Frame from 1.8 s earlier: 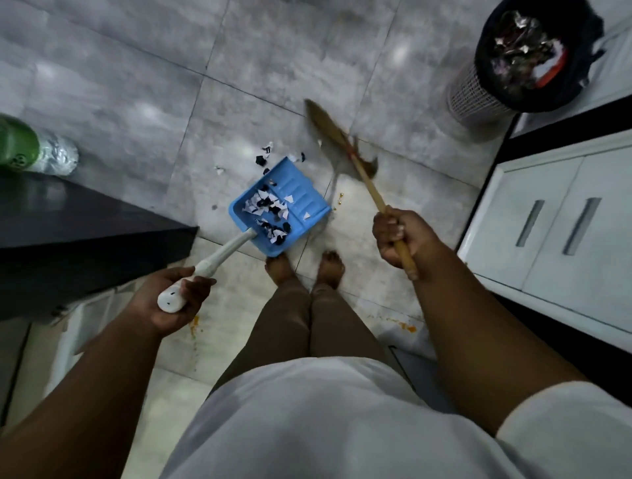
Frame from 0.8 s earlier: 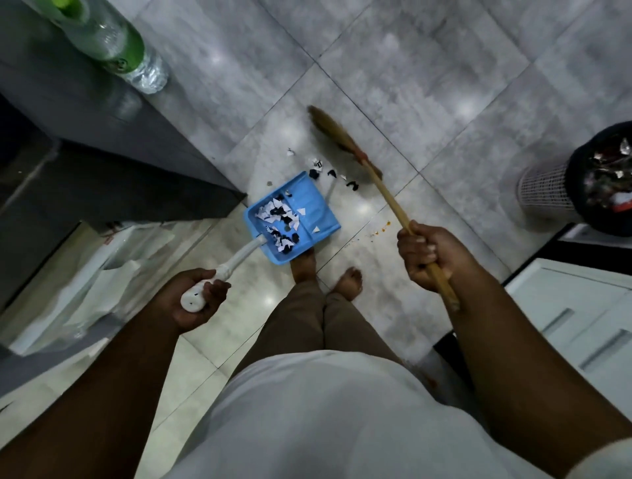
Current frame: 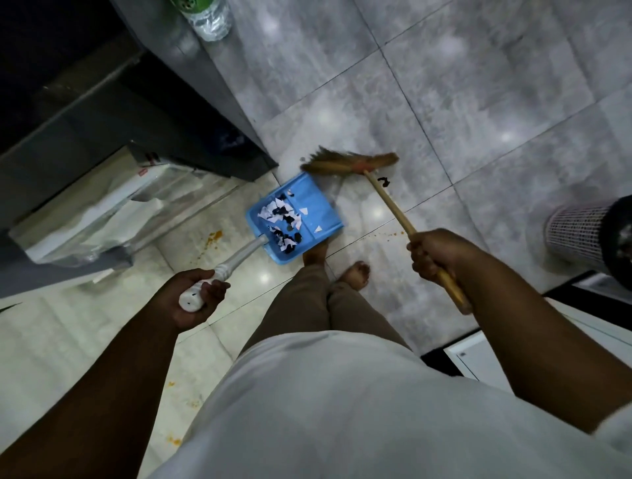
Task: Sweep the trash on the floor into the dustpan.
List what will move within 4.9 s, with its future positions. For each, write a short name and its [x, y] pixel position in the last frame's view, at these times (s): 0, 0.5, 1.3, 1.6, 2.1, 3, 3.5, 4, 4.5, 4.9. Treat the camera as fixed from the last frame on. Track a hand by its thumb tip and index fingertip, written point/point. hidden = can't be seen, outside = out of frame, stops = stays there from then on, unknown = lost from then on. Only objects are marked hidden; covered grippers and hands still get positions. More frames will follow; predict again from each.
blue dustpan with white handle: [293, 218] [291, 230] [294, 206] [291, 212] [277, 222] [288, 215] [285, 218] [275, 226] [254, 268] [204, 368]
straw broom with wooden handle: [379, 190] [451, 201] [410, 220] [355, 235] [382, 239] [422, 194] [379, 254] [390, 225] [366, 215] [272, 261]
pile of black and white paper scraps: [281, 221] [280, 231] [284, 211] [283, 210] [271, 224] [282, 219] [278, 220] [267, 230] [249, 276] [205, 375]
left hand: [215, 277]/[231, 280] [219, 274]/[227, 278] [234, 228]/[242, 237] [231, 230]/[243, 238] [212, 257]/[227, 256] [233, 250]/[245, 253] [236, 251]/[247, 255] [216, 270]/[229, 274] [217, 345]/[232, 339] outside/[231, 435]
right hand: [415, 248]/[414, 249] [473, 252]/[480, 262] [424, 256]/[428, 264] [403, 295]/[403, 308] [405, 282]/[410, 293] [432, 228]/[438, 235] [429, 326]/[433, 341] [427, 285]/[429, 302] [423, 246]/[430, 258] [343, 257]/[348, 268]

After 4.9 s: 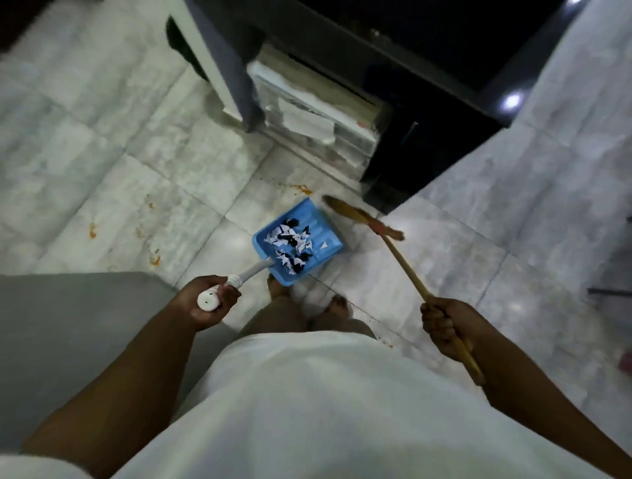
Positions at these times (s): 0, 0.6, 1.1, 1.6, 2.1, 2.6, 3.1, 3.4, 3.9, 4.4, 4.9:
blue dustpan with white handle: [296, 242] [172, 232] [118, 194] [47, 117] outside outside outside outside outside outside outside
straw broom with wooden handle: [397, 255] [242, 180] [177, 132] [72, 35] outside outside outside outside outside outside outside
pile of black and white paper scraps: [291, 245] [163, 237] [108, 199] [37, 120] outside outside outside outside outside outside outside
left hand: [231, 285]/[241, 285] [130, 295]/[142, 295] [81, 254]/[95, 251] [32, 179]/[47, 174] outside outside outside outside outside outside outside
right hand: [427, 303]/[434, 311] [285, 206]/[283, 208] [220, 149]/[214, 148] [126, 49]/[116, 41] outside outside outside outside outside outside outside

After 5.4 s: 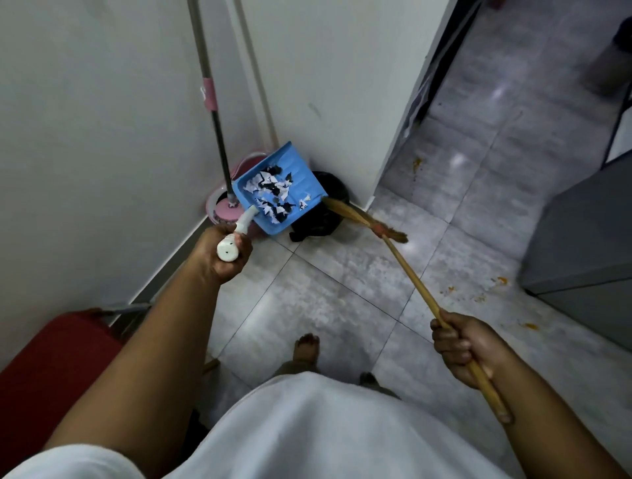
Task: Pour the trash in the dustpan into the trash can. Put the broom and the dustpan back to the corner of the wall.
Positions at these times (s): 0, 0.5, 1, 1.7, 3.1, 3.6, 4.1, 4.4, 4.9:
blue dustpan with white handle: [278, 190] [284, 169] [288, 169] [299, 158] [314, 151] [318, 160] [382, 192] [460, 216] outside
straw broom with wooden handle: [403, 263] [400, 255] [406, 252] [409, 256] [415, 260] [422, 260] [477, 305] [523, 372] outside
pile of black and white paper scraps: [272, 194] [282, 184] [283, 187] [296, 183] [310, 206] stops
left hand: [238, 228]/[252, 230] [253, 208]/[263, 210] [272, 201]/[279, 200] [284, 205]/[291, 211] [294, 225]/[296, 226] [303, 222]/[304, 224] [360, 248]/[360, 249] [416, 262]/[416, 263] [576, 343]/[576, 346]
right hand: [438, 314]/[438, 326] [440, 304]/[434, 318] [446, 304]/[440, 316] [448, 306]/[444, 321] [454, 310]/[451, 324] [466, 315]/[462, 331] [510, 379]/[504, 395] [535, 454]/[532, 470] outside

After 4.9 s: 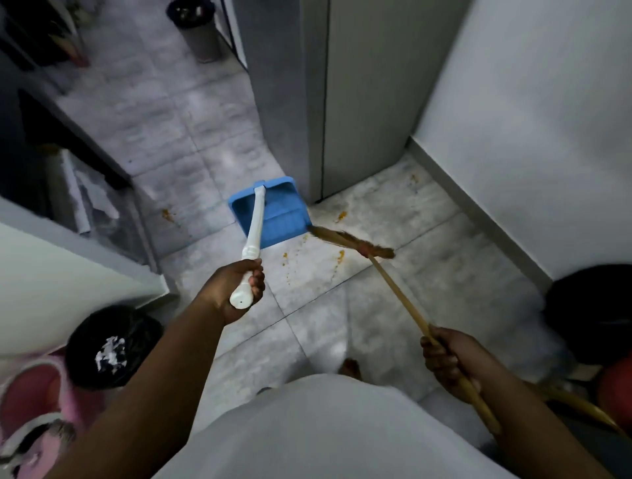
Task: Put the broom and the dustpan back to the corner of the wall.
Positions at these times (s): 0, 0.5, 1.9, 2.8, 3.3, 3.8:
blue dustpan with white handle: [269, 212] [386, 195] [538, 216] [546, 243] [552, 248] [559, 250]
straw broom with wooden handle: [389, 281] [507, 285] outside outside outside outside
left hand: [267, 262]/[266, 266] [391, 212]/[389, 215] outside outside outside outside
right hand: [433, 330]/[436, 345] [526, 339]/[534, 345] outside outside outside outside

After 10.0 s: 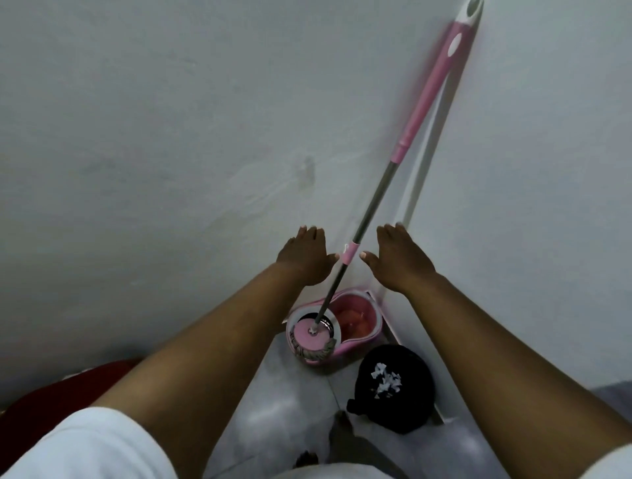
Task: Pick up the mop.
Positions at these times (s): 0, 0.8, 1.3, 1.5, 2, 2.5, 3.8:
pink spin mop with metal pole: [349, 254] [349, 254] [351, 253] [350, 253] [352, 239] [388, 190] [559, 371]
left hand: [335, 252]/[317, 225] [356, 240]/[343, 229] [358, 252]/[343, 252] [356, 250]/[342, 256] [357, 234]/[353, 238] [391, 182]/[384, 192] [578, 393]/[545, 388]
right hand: [363, 248]/[380, 230] [376, 196]/[386, 190] [372, 194]/[374, 198] [369, 194]/[371, 199] [369, 174]/[371, 180] [393, 124]/[402, 125] outside

